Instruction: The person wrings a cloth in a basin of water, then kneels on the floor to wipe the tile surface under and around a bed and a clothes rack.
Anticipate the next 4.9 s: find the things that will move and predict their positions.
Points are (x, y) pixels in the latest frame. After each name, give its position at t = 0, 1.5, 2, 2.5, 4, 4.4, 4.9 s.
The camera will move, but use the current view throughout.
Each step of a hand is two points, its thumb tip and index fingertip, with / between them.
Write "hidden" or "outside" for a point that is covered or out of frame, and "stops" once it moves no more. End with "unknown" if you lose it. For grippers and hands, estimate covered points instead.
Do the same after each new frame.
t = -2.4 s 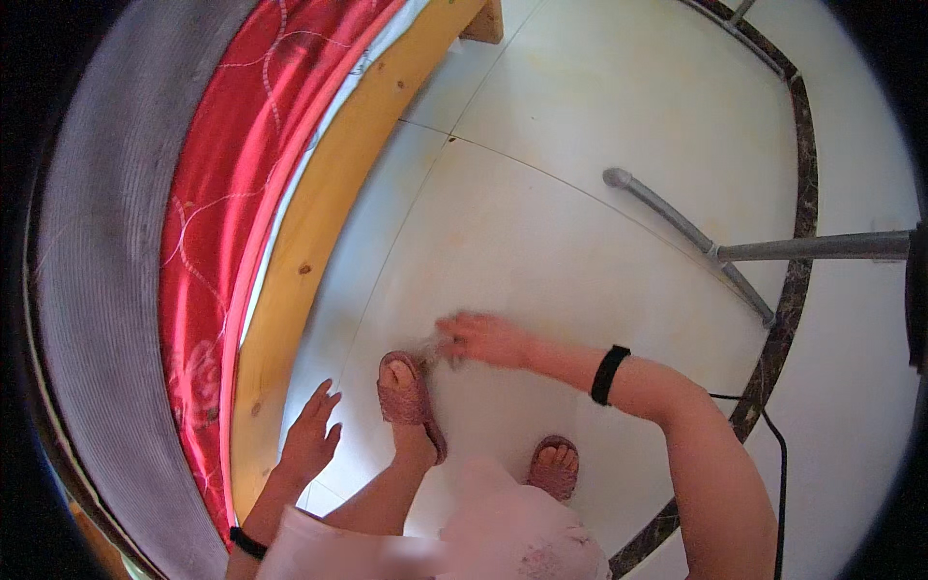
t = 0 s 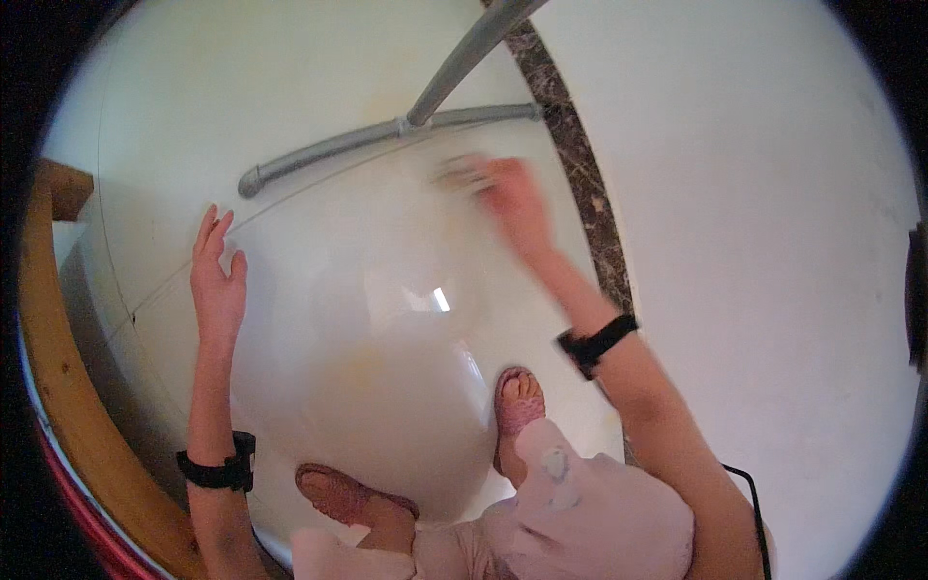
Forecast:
small gray cleaning cloth: (461, 177) (201, 291) (177, 406) (118, 218) (113, 158) (210, 166) (281, 110)
left hand: (231, 253)/(225, 209) (152, 364)/(143, 340) (203, 462)/(191, 457) (177, 409)/(156, 391) (125, 164)/(114, 153) (202, 180)/(215, 152) (276, 128)/(298, 104)
right hand: (484, 199)/(476, 170) (213, 273)/(215, 265) (189, 419)/(178, 416) (136, 219)/(121, 213) (244, 124)/(232, 121) (292, 75)/(283, 74) (343, 51)/(337, 46)

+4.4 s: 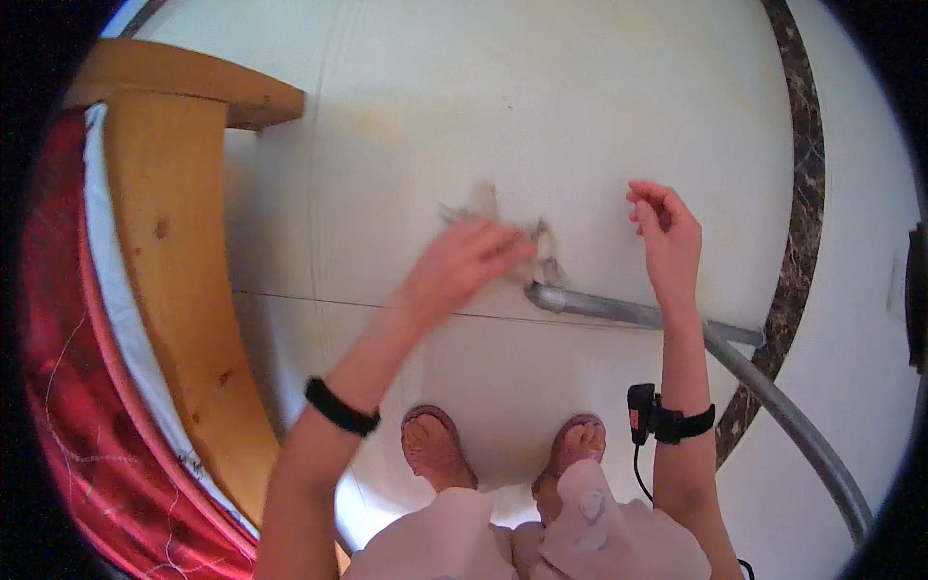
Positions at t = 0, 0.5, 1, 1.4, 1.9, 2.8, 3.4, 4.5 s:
small gray cleaning cloth: (510, 235) (612, 230) (585, 40) outside outside outside outside outside
left hand: (491, 239)/(525, 227) (600, 251)/(631, 241) (558, 84)/(586, 72) outside outside (456, 4)/outside outside outside
right hand: (642, 202)/(632, 185) (694, 210)/(690, 195) (603, 262)/(622, 241) (597, 268)/(614, 238) (577, 265)/(594, 237) (645, 191)/(657, 191) (633, 188)/(658, 180) (630, 206)/(655, 190)

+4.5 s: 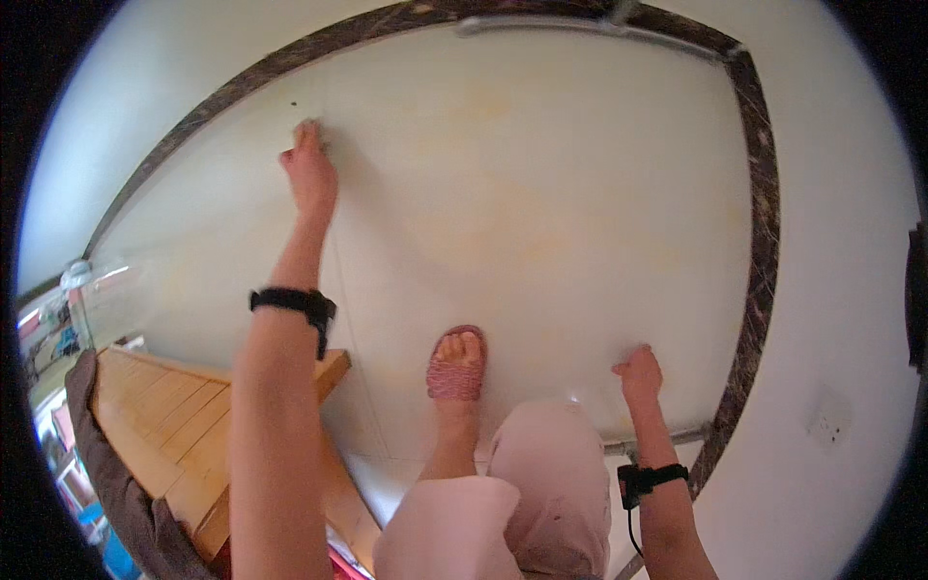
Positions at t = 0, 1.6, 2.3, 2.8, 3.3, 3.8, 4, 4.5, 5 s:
small gray cleaning cloth: (316, 135) (396, 179) (384, 103) (587, 165) (305, 135) (494, 108) (658, 118) (729, 130) (742, 199)
left hand: (319, 146)/(319, 118) (418, 236)/(424, 219) (374, 147)/(380, 120) (573, 178)/(592, 167) (294, 163)/(304, 132) (471, 117)/(476, 70) (451, 113)/(464, 79) (462, 120)/(488, 93) (489, 109)/(511, 94)
right hand: (611, 370)/(632, 351) (594, 293)/(598, 286) (587, 289)/(603, 265) (588, 267)/(597, 253) (444, 172)/(445, 166) (508, 117)/(503, 99) (660, 124)/(659, 103) (716, 136)/(736, 119) (731, 218)/(749, 195)

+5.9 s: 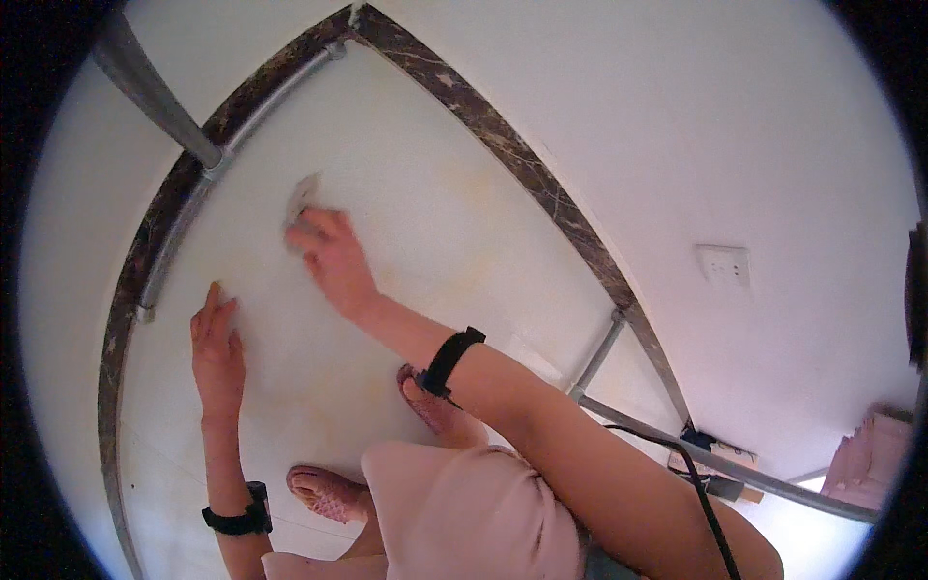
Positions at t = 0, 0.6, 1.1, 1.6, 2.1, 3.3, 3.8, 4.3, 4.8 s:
small gray cleaning cloth: (303, 204) (407, 240) (384, 73) (274, 137) (274, 156) (214, 264) (227, 250) (155, 393) (140, 489)
left hand: (228, 336)/(231, 305) (234, 324)/(237, 296) (194, 381)/(173, 354) (191, 367)/(175, 344) (188, 328)/(165, 304) (200, 329)/(181, 291) (245, 280)/(225, 260) (173, 401)/(148, 390) (145, 489)/(138, 483)
right hand: (324, 252)/(299, 227) (416, 282)/(408, 242) (381, 91)/(386, 65) (286, 150)/(272, 130) (278, 167)/(271, 146) (241, 281)/(210, 273) (252, 253)/(225, 243) (235, 225)/(222, 216) (230, 250)/(217, 248)

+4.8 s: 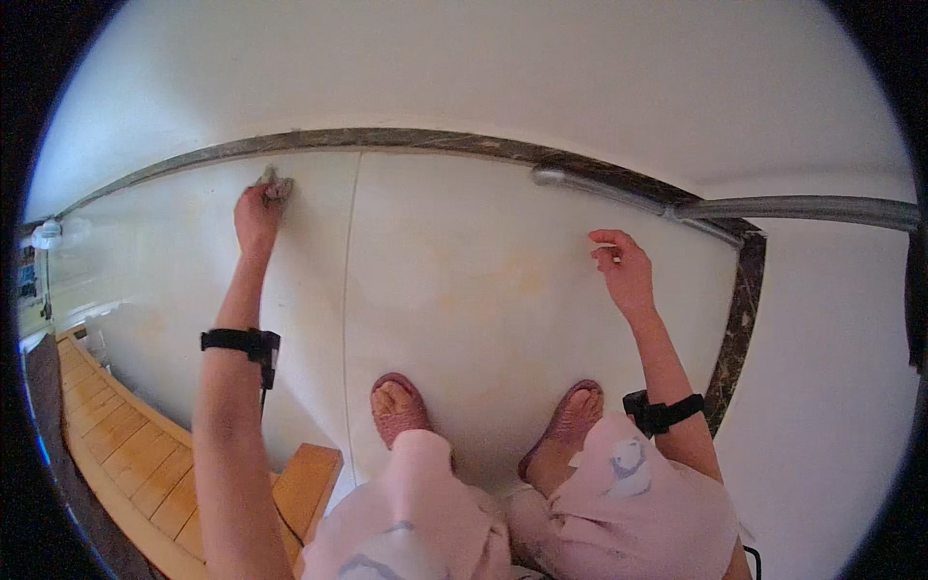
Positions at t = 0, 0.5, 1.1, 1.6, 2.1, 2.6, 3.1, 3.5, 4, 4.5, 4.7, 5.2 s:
small gray cleaning cloth: (274, 188) (544, 343) (488, 229) (299, 175) (245, 257) (276, 417) (181, 211) (294, 426) (272, 450) (208, 458) (213, 468) (176, 293)
left hand: (277, 196)/(279, 185) (536, 365)/(540, 355) (495, 266)/(504, 254) (300, 189)/(300, 180) (211, 265)/(220, 257) (214, 390)/(207, 384) (270, 469)/(243, 461) (311, 503)/(272, 484) (323, 502)/(279, 488) (360, 480)/(322, 451) (351, 481)/(321, 452) (348, 495)/(326, 469)
right hand: (599, 251)/(595, 238) (583, 243)/(575, 228) (520, 204)/(512, 194) (423, 223)/(408, 206) (247, 248)/(255, 236) (274, 440)/(254, 412) (195, 211)/(178, 215) (300, 419)/(298, 416) (287, 440)/(286, 454) (200, 442)/(195, 452) (208, 454)/(200, 466) (176, 281)/(175, 289)

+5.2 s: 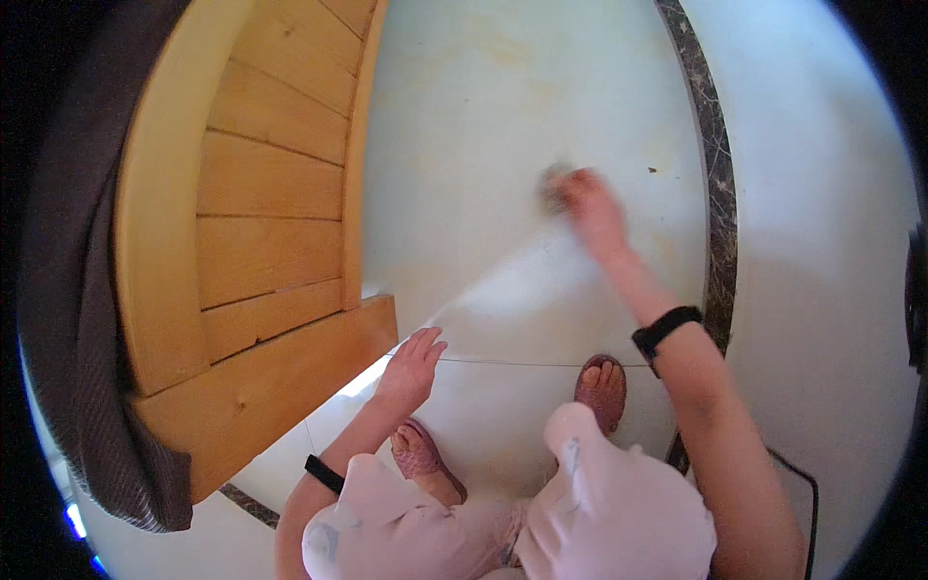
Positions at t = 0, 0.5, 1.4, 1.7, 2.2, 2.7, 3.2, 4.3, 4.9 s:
small gray cleaning cloth: (557, 188) (563, 180) (369, 291) (567, 94) (636, 219) (619, 226) (610, 236) (606, 119) (522, 265)
left hand: (426, 366)/(440, 345) (440, 346)/(453, 322) (441, 369)/(452, 359) (461, 327)/(470, 315) (521, 296)/(545, 261) (528, 290)/(546, 252) (533, 282)/(550, 248) (466, 281)/(456, 291) (486, 290)/(478, 290)
right hand: (569, 194)/(560, 186) (575, 199)/(573, 189) (392, 296)/(379, 292) (589, 123)/(580, 103) (648, 233)/(651, 207) (630, 238)/(633, 211) (618, 266)/(620, 235) (620, 125)/(608, 106) (524, 299)/(505, 282)

